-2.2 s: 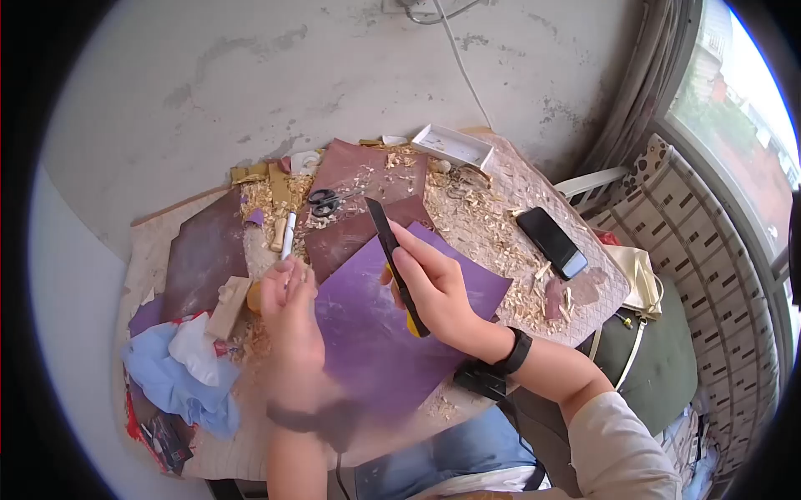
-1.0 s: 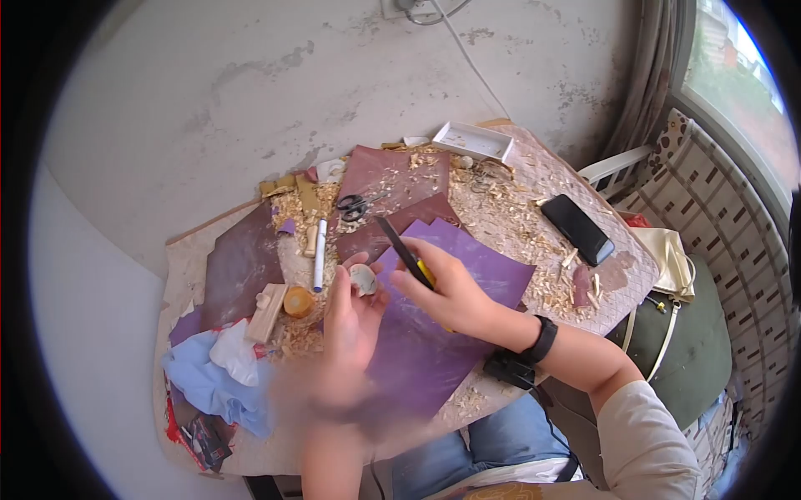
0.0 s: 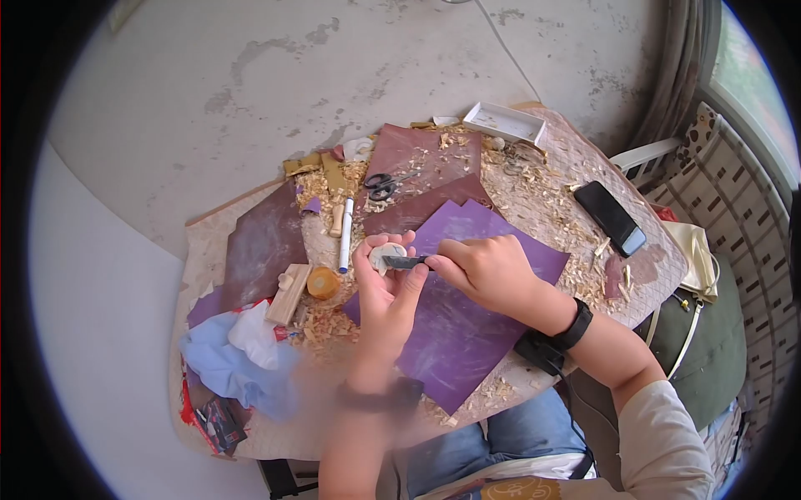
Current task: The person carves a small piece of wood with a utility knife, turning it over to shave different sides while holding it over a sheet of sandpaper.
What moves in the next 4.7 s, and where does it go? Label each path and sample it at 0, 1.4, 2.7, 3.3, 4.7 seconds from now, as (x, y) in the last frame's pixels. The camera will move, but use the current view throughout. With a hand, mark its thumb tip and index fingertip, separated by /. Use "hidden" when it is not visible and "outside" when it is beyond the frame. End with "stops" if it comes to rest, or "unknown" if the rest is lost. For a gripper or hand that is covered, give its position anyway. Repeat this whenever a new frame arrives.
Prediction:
yellow and black utility knife: (417, 261) (415, 268) (420, 261) (416, 267) (399, 287)
small pale carved wood piece: (386, 256) (393, 261) (386, 272) (388, 275) (382, 288)
left hand: (425, 266)/(391, 234) (422, 266)/(397, 233) (423, 265)/(399, 227) (422, 269)/(402, 227) (422, 284)/(380, 223)
right hand: (431, 264)/(457, 265) (429, 272)/(448, 269) (433, 269)/(451, 265) (432, 272)/(447, 269) (431, 287)/(443, 284)

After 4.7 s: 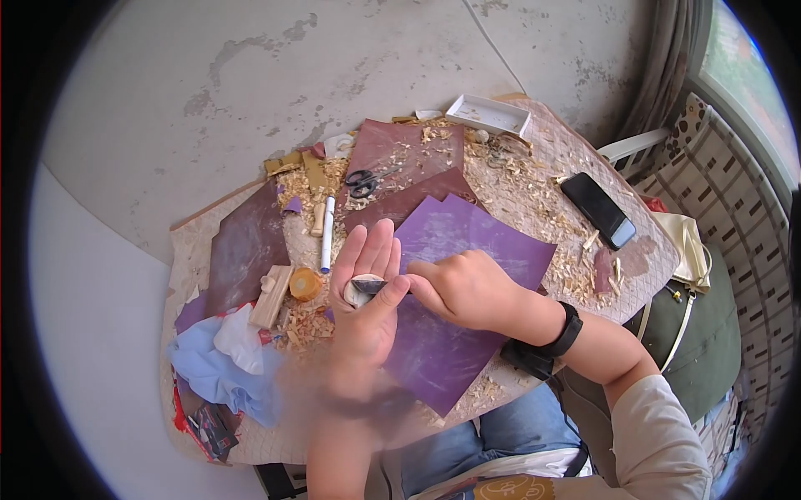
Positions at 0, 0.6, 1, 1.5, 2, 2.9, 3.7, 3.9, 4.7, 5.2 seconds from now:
yellow and black utility knife: (379, 287) (369, 296) (364, 293) (423, 244) (411, 240) (377, 246) (388, 256) (388, 256) (400, 258) (407, 249)
small pale carved wood piece: (360, 290) (363, 288) (364, 285) (350, 274) (349, 257) (341, 241) (352, 236) (351, 236) (354, 239) (364, 246)
left hand: (402, 285)/(357, 223) (404, 280)/(355, 219) (400, 268)/(361, 217) (316, 263)/(336, 242) (347, 250)/(351, 238) (332, 251)/(324, 227) (344, 251)/(336, 227) (340, 251)/(333, 228) (342, 252)/(338, 232) (350, 254)/(350, 238)
right hand: (411, 286)/(425, 283) (407, 293)/(420, 286) (404, 293)/(421, 282) (413, 266)/(435, 230) (414, 257)/(429, 231) (415, 270)/(390, 244) (420, 268)/(379, 238) (422, 267)/(379, 237) (437, 262)/(389, 238) (437, 258)/(392, 238)

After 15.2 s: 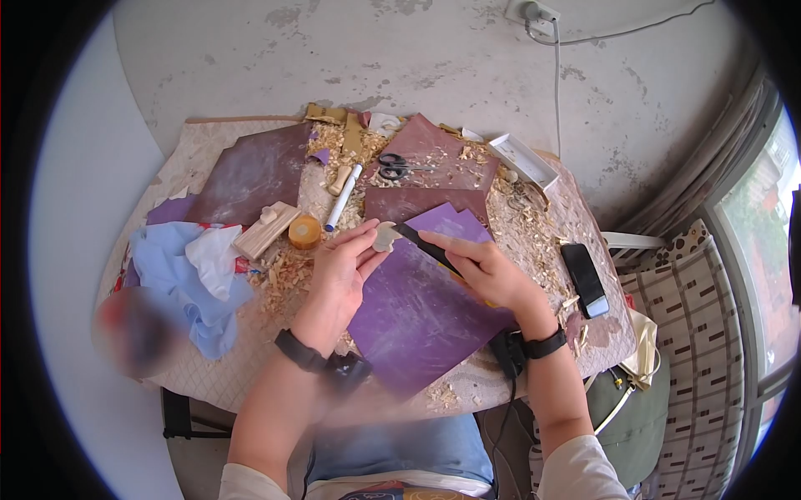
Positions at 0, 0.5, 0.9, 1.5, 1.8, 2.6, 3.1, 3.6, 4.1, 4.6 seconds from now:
yellow and black utility knife: (434, 252) (431, 253) (425, 262) (429, 259) (432, 256) (429, 261) (435, 257) (461, 215) (420, 223) (420, 239)
left hand: (370, 230)/(375, 220) (369, 227)/(374, 218) (372, 228)/(376, 219) (376, 231)/(381, 222) (379, 232)/(382, 223) (380, 237)/(386, 229) (381, 236)/(387, 230) (372, 224)/(379, 217) (384, 230)/(380, 213) (408, 247)/(395, 216)
right hand: (453, 256)/(425, 231) (448, 262)/(419, 236) (447, 265)/(419, 240) (448, 263)/(419, 238) (451, 262)/(423, 237) (454, 270)/(422, 249) (455, 266)/(425, 245) (473, 234)/(466, 190) (459, 255)/(434, 224) (450, 268)/(425, 246)

